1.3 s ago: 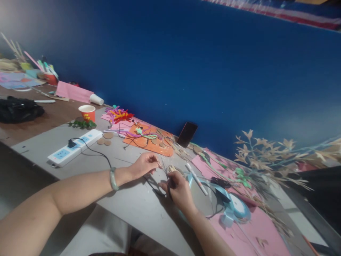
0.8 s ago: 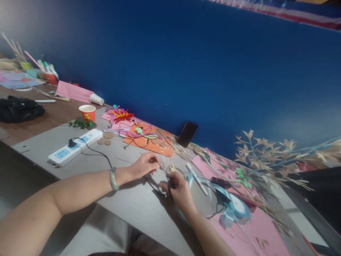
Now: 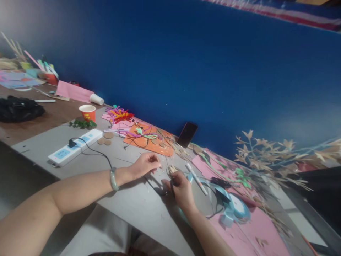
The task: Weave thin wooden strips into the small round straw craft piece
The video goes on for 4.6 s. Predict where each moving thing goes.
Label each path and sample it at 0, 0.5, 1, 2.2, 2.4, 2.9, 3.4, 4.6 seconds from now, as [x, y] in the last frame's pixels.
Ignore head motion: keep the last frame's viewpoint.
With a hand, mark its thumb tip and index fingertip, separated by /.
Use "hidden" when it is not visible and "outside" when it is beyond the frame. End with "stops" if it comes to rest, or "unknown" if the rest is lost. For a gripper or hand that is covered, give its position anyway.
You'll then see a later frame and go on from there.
thin wooden strip: [161, 166] [163, 177] [164, 181] [162, 172] [162, 172] [162, 173] [162, 174] [161, 168]
left hand: [162, 165]/[159, 165] [166, 176]/[162, 174] [164, 183]/[162, 182] [163, 168]/[162, 169] [163, 168]/[162, 170] [163, 167]/[162, 170] [163, 169]/[161, 169] [163, 166]/[161, 163]
right hand: [163, 180]/[170, 178] [167, 178]/[173, 174] [169, 178]/[174, 173] [158, 185]/[165, 180] [158, 186]/[165, 180] [160, 181]/[168, 179] stops

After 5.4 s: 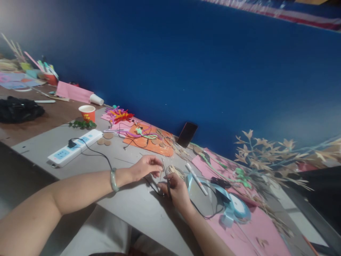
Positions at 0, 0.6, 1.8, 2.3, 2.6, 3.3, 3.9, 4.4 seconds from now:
black-handled scissors: [168, 181] [175, 177] [182, 175] [198, 173] [203, 164] [211, 178] [199, 176] [199, 176]
thin wooden strip: [162, 171] [164, 173] [166, 179] [162, 165] [161, 161] stops
left hand: [164, 168]/[162, 167] [164, 171]/[162, 169] [166, 185]/[164, 179] [163, 169]/[160, 169] [162, 165]/[160, 165] [161, 163]/[159, 166] stops
right hand: [158, 184]/[165, 179] [166, 177]/[171, 174] [170, 176]/[176, 171] [186, 168]/[200, 163] [193, 164]/[202, 159] [210, 182]/[211, 173] [211, 186]/[203, 172] [205, 186]/[200, 177]

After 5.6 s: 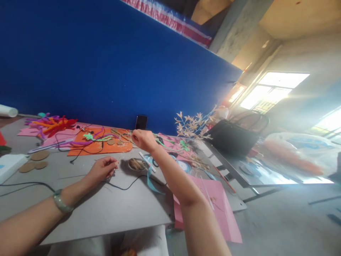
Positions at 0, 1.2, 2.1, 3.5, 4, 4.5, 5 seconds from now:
white pen-shaped tool: [147, 161] [147, 161] [143, 160] [119, 164] [120, 162] [124, 157] [119, 163]
thin wooden strip: [118, 164] [119, 163] [119, 163] hidden [125, 168] [125, 165] [124, 169]
left hand: [119, 162]/[117, 166] [121, 163]/[119, 166] [121, 162]/[119, 166] [124, 168]/[124, 170] stops
right hand: [133, 136]/[134, 137] [175, 193]/[177, 177] [155, 162]/[155, 162] [127, 167]/[128, 155] [127, 166]/[125, 167] [131, 161]/[131, 163] [126, 166]/[124, 162]

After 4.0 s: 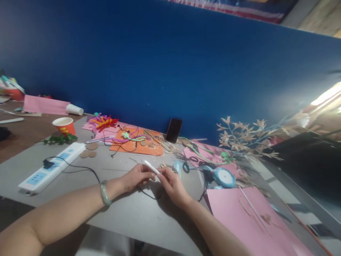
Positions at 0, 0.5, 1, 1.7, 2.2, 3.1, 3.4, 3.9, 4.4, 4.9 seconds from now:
white pen-shaped tool: [156, 171] [160, 165] [154, 171] [154, 171] [169, 160] [155, 172] [156, 172] [171, 159] [154, 171] [153, 173]
left hand: [155, 176]/[156, 176] [156, 173]/[156, 174] [154, 174]/[154, 175] [156, 173]/[156, 175] [156, 172]/[154, 173] [158, 177]/[156, 180] [158, 177]/[156, 179] [156, 174]/[153, 178] [157, 174]/[154, 178] [157, 178]/[154, 184]
right hand: [159, 174]/[156, 173] [163, 168]/[162, 171] [158, 173]/[155, 167] [158, 173]/[153, 171] [169, 163]/[167, 162] [158, 172]/[162, 179] [159, 172]/[163, 179] [171, 162]/[174, 171] [157, 176]/[158, 178] [157, 175]/[161, 181]

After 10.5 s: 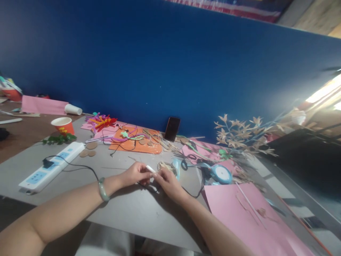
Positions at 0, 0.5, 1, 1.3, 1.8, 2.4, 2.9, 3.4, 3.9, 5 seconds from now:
white pen-shaped tool: [153, 172] [153, 171] [170, 161] [163, 167] [165, 165] [164, 165] [165, 165] [165, 165] [154, 170] [158, 169]
right hand: [153, 173]/[159, 179] [156, 170]/[161, 181] [168, 162]/[171, 171] [155, 173]/[158, 173] [158, 169]/[162, 174] [157, 171]/[160, 174] [159, 170]/[161, 177] [159, 168]/[160, 176] [152, 172]/[155, 177] [154, 174]/[158, 178]

